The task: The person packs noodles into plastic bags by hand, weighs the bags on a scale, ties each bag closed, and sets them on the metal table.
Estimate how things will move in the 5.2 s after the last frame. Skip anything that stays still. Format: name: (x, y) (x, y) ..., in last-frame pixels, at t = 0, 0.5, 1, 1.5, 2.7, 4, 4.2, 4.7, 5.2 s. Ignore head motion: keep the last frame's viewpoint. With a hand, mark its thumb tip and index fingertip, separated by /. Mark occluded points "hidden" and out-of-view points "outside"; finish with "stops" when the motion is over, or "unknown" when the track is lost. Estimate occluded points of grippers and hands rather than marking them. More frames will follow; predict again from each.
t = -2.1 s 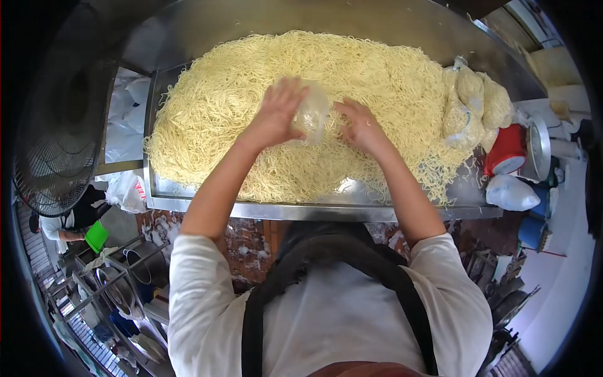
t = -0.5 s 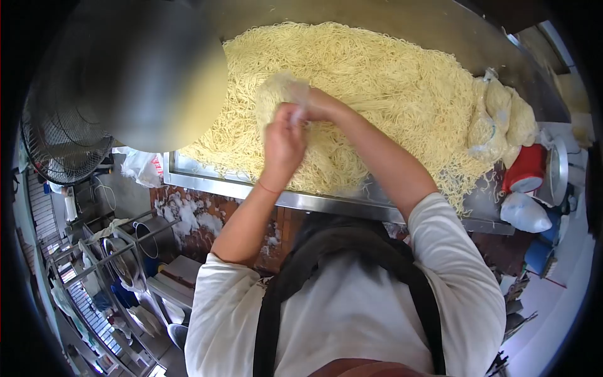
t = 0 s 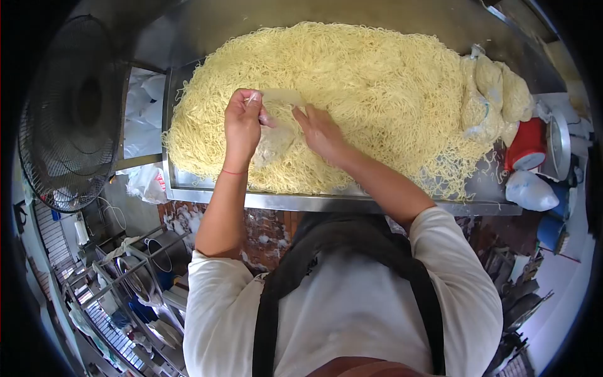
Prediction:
clear plastic bag of noodles: (274, 130) (276, 126) (271, 138) (242, 151) (291, 112) (292, 125) (295, 127) (264, 135) (274, 139)
left hand: (255, 93)/(258, 97) (278, 133)/(273, 97) (273, 122)/(269, 115) (236, 121)/(233, 97) (272, 103)/(268, 107) (267, 135)/(268, 123) (255, 118)/(261, 112) (213, 128)/(225, 124) (243, 128)/(244, 124)
right hand: (302, 133)/(295, 109) (289, 130)/(276, 108) (313, 141)/(320, 96) (330, 81)/(327, 76) (280, 112)/(282, 103) (423, 83)/(426, 78) (356, 109)/(360, 82) (426, 57)/(416, 54) (310, 102)/(306, 89)

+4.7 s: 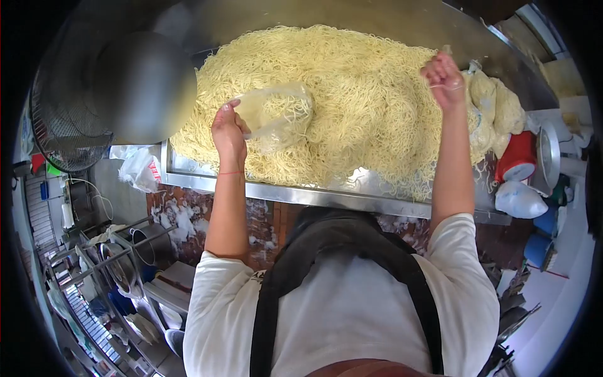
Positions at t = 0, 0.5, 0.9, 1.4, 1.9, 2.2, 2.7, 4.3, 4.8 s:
clear plastic bag of noodles: (275, 118) (285, 121) (367, 123) (579, 169) (569, 184) (566, 184) (569, 194) (464, 201) (448, 204)
handful of yellow noodles: hidden hidden hidden hidden hidden hidden hidden (484, 192) (550, 188)
left hand: (227, 105)/(239, 103) (259, 105)/(260, 102) (318, 80)/(326, 85) unknown
right hand: (428, 63)/(419, 61) (322, 92)/(319, 80) (427, 123)/(415, 104) unknown

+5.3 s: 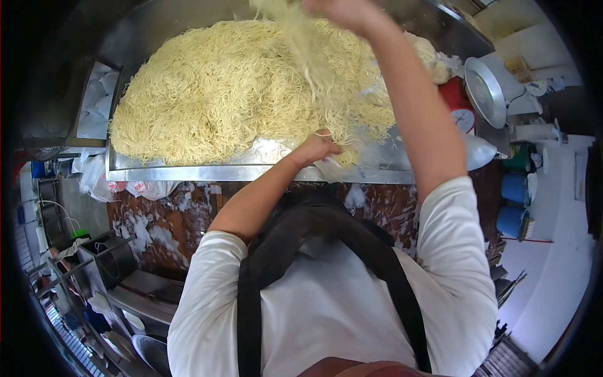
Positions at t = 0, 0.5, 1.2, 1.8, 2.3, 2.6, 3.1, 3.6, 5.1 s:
clear plastic bag of noodles: (339, 156) (332, 160) (341, 154) (340, 138) (336, 138) (350, 144) (529, 114) (516, 116) (353, 151)
handful of yellow noodles: (300, 33) (317, 107) (281, 23) hidden hidden hidden hidden hidden hidden
left hand: (339, 153)/(337, 147) (349, 169)/(338, 171) (330, 155)/(330, 144) (321, 123)/(329, 112) (317, 109)/(315, 107) (321, 124)/(318, 123) (525, 68)/(519, 66) (519, 79)/(513, 78) (365, 140)/(366, 125)
right hand: outside (332, 121)/(329, 116) (295, 19)/(293, 4) (371, 134)/(379, 120) (370, 138)/(364, 128) (391, 136)/(388, 131) (557, 127)/(560, 120) (540, 135)/(539, 131) (337, 153)/(342, 140)

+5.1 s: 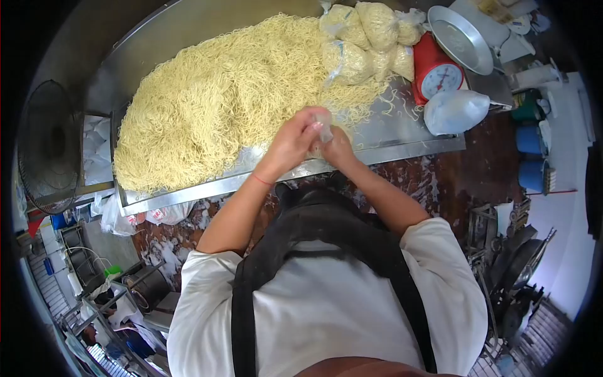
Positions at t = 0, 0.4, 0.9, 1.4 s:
clear plastic bag of noodles: (320, 139) (301, 132) (296, 146) (305, 95)
left hand: (318, 126)/(318, 110) (292, 114)/(297, 111) (277, 140)/(282, 141) (317, 120)/(322, 127)
right hand: (310, 144)/(314, 130) (309, 149)/(312, 123) (297, 126)/(295, 127) (337, 132)/(335, 140)

